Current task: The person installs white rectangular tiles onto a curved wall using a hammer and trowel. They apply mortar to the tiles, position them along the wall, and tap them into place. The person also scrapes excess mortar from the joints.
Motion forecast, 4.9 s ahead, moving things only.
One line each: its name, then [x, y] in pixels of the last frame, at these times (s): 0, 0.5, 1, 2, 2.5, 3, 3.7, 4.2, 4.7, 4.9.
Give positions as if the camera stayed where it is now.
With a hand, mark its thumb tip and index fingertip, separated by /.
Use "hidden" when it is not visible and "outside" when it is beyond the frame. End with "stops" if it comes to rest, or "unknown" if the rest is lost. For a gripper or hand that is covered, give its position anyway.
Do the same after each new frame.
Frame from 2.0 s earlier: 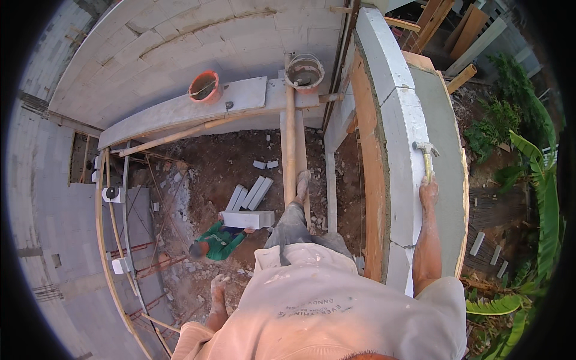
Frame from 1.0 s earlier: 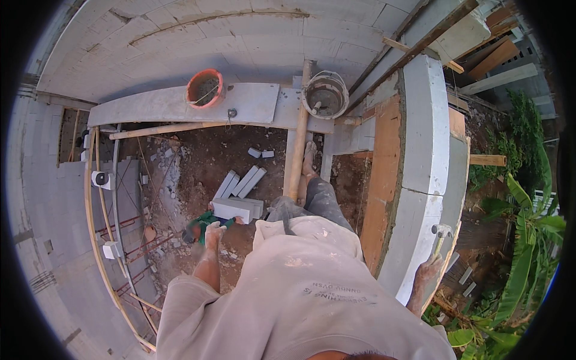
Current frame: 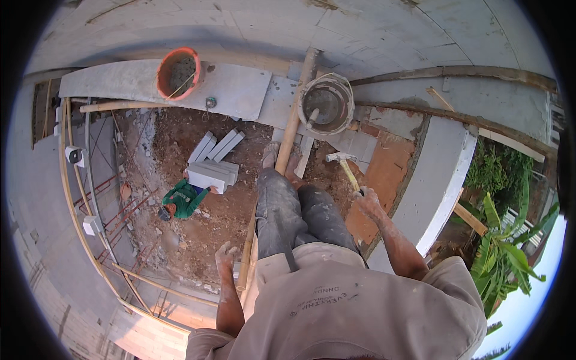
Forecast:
claw hammer with yellow and black handle: [350, 175] [432, 211] [458, 188] [461, 194] stops
thin white string line: hidden hidden hidden [494, 154] [432, 158] [458, 143] [488, 126] [476, 197] [493, 178] [493, 171]
left hand: [234, 251]/[227, 242] [210, 195]/[205, 185] [211, 205]/[205, 196] [397, 97]/[400, 84] [455, 108]/[453, 97] [457, 94]/[452, 97] [491, 93]/[486, 97] [512, 97]/[509, 103] stops
right hand: [354, 194]/[357, 195] [418, 227]/[422, 229] [445, 203]/[451, 201] [501, 161]/[496, 156] [450, 144]/[451, 140] [447, 163]/[447, 162] [482, 155]/[481, 153] [505, 140]/[506, 137] [493, 164]/[498, 149] [496, 147]/[499, 133]

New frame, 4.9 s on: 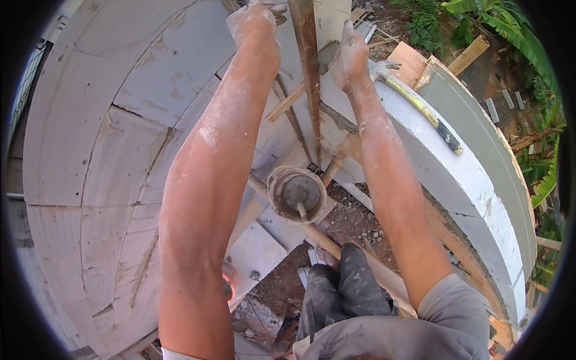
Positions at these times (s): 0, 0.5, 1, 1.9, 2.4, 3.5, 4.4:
thin white string line: [387, 36] [384, 32] [396, 35] [389, 36] [385, 49] [382, 49] [361, 37]
left hand: [255, 3]/[273, 4] outside/[275, 4] outside/[279, 2] [264, 2]/[279, 5] [251, 2]/[264, 5] [257, 1]/[261, 1] [258, 12]/[267, 9]
right hand: [350, 25]/[333, 14] [352, 20]/[332, 16] [373, 13]/[322, 8] [357, 15]/[333, 13] [306, 8]/[332, 30] unknown

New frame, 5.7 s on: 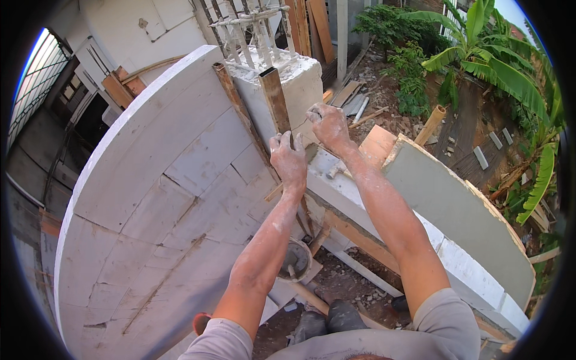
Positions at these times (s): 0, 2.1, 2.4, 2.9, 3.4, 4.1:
thin white string line: [301, 124] hidden hidden [324, 114] [379, 179] [338, 144]
left hand: [296, 137]/[286, 133] [307, 121]/[291, 129] [300, 122]/[282, 128] [296, 121]/[285, 118] [297, 121]/[287, 118] [292, 115]/[283, 114]
right hand: [308, 115]/[310, 114] [250, 161]/[249, 160] [246, 162]/[247, 159] [353, 91]/[347, 93] [381, 239]/[367, 237] [387, 310]/[387, 311]

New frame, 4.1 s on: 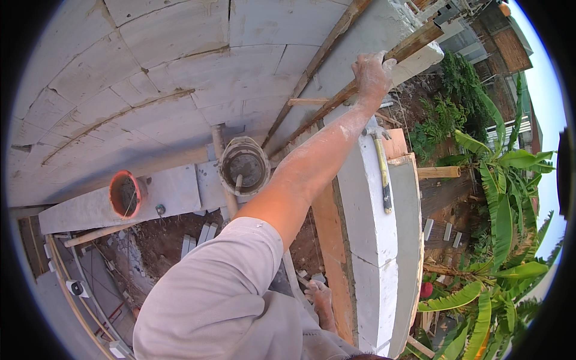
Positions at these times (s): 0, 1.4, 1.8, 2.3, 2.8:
left hand: [395, 63]/[385, 54] [211, 308]/[193, 313] [212, 322]/[195, 320] [205, 285]/[192, 283] [169, 213]/[157, 211]
right hand: [312, 282]/[309, 283] [268, 194]/[266, 190] [260, 200]/[260, 196] [259, 202]/[259, 199] [230, 181]/[232, 174]

